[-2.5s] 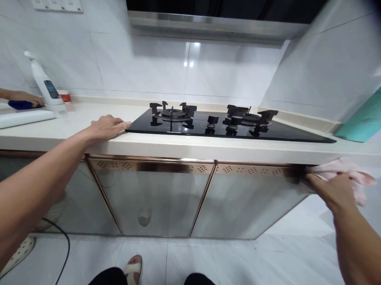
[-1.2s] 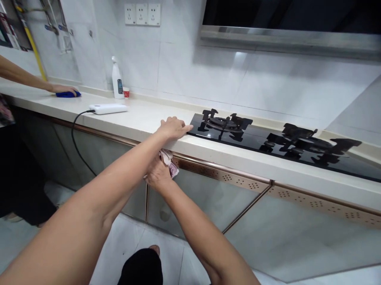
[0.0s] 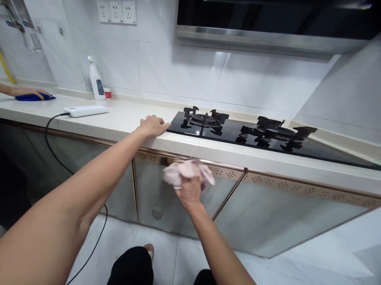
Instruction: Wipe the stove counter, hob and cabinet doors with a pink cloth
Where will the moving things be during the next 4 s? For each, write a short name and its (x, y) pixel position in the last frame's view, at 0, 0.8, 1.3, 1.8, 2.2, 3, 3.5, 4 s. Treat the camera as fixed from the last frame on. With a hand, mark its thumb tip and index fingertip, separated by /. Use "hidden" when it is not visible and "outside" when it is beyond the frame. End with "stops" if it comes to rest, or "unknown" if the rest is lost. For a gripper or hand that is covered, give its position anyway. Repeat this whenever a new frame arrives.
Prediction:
pink cloth: (188, 173) hidden hidden (182, 208) (188, 221) (177, 137) (180, 135) (172, 136)
left hand: (171, 124)/(164, 127) (170, 124)/(164, 126) (171, 124)/(164, 125) (170, 124)/(164, 125) (168, 124)/(165, 126) (152, 115)/(157, 114) (222, 145)/(215, 141) (184, 126)/(179, 121)

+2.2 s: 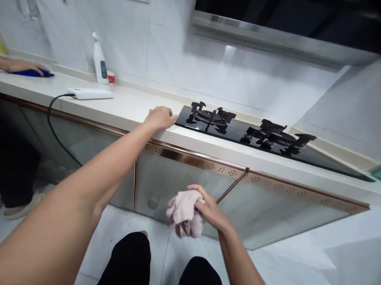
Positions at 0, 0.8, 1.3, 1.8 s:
pink cloth: (186, 212) (182, 131) (185, 129) (176, 130)
left hand: (176, 117)/(171, 119) (160, 106)/(164, 106) (229, 143)/(221, 139) (191, 120)/(186, 115)
right hand: (192, 201)/(188, 190) (231, 137)/(231, 139) (229, 139)/(230, 139) (231, 140)/(231, 140)

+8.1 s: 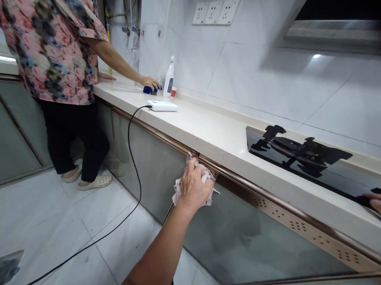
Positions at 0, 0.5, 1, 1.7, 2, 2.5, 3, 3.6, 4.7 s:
pink cloth: (194, 184) (203, 179) (206, 179) (335, 194) (284, 183) (279, 180) (305, 254) outside hidden
left hand: (205, 180)/(205, 177) (196, 174)/(192, 172) (221, 188)/(218, 172) (336, 169)/(347, 152) (340, 174)/(327, 165) (340, 176)/(314, 168) (315, 246)/(300, 231) (232, 203)/(227, 185) (231, 202)/(228, 183)

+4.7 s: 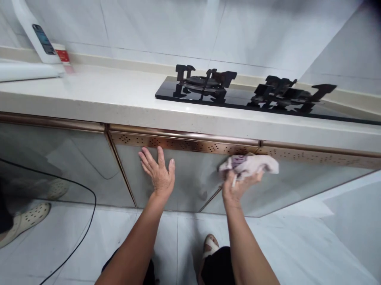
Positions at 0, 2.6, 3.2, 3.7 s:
pink cloth: hidden hidden (200, 155) (197, 175)
left hand: (170, 161)/(159, 146) (155, 157)/(141, 142) (155, 154)/(138, 141) (174, 160)/(164, 143)

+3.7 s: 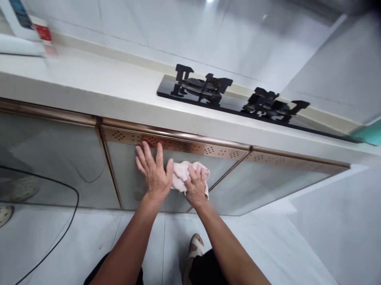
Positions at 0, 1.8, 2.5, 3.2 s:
pink cloth: (189, 177) (208, 190) (226, 169) (275, 164)
left hand: (169, 161)/(160, 143) (187, 174)/(188, 157) (188, 173)/(189, 157) (189, 171)/(192, 154)
right hand: (184, 182)/(180, 173) (213, 194)/(212, 186) (218, 176)/(234, 165) (271, 169)/(275, 159)

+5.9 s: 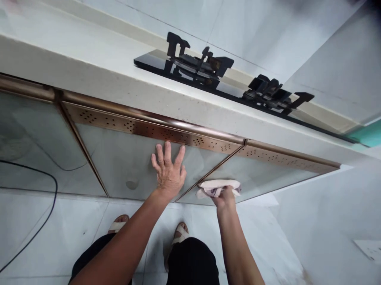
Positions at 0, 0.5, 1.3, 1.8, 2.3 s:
pink cloth: (218, 188) (230, 154) (230, 156) (163, 143) (241, 165)
left hand: (180, 167)/(181, 148) (171, 167)/(172, 147) (168, 167)/(160, 147) unknown
right hand: (222, 181)/(217, 176) (214, 156)/(237, 143) (226, 157)/(247, 146) (161, 153)/(158, 138) (235, 164)/(256, 161)

